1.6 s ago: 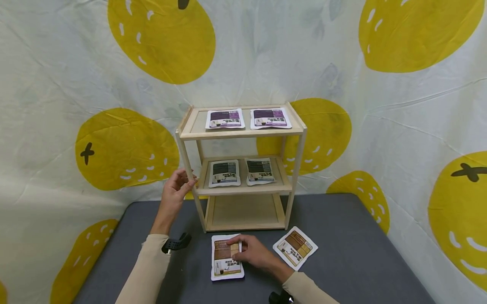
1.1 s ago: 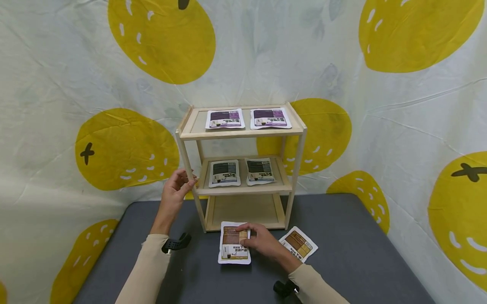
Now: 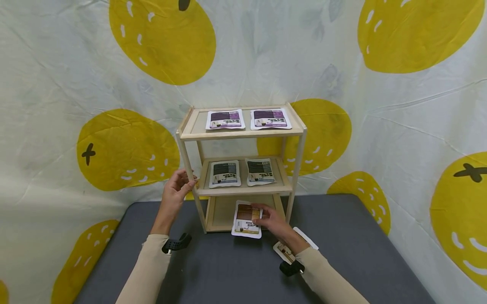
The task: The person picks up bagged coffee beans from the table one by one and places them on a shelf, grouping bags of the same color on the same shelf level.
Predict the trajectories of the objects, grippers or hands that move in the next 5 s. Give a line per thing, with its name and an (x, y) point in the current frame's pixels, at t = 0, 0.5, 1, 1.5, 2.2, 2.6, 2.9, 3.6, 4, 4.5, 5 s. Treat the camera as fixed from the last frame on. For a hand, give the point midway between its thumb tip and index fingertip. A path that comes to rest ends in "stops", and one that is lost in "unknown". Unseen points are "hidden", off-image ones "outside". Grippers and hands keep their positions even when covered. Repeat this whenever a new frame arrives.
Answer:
brown and white coffee bag: (248, 220) (251, 212) (254, 210) (255, 209) stops
right hand: (256, 214) (260, 206) (263, 205) (266, 205) (272, 208) (270, 208) (267, 209) (274, 223) (284, 228) (301, 232) (305, 241)

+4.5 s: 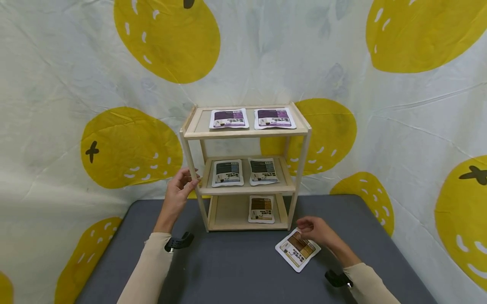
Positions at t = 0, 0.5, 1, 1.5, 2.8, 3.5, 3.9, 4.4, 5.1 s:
brown and white coffee bag: (298, 249) (298, 249) (291, 252) (281, 250) (256, 234) (246, 221) (241, 217) (236, 212) (232, 208)
right hand: (303, 232) (307, 241) (296, 238) (287, 242) (264, 227) (256, 215) (251, 211) (245, 205) (244, 202)

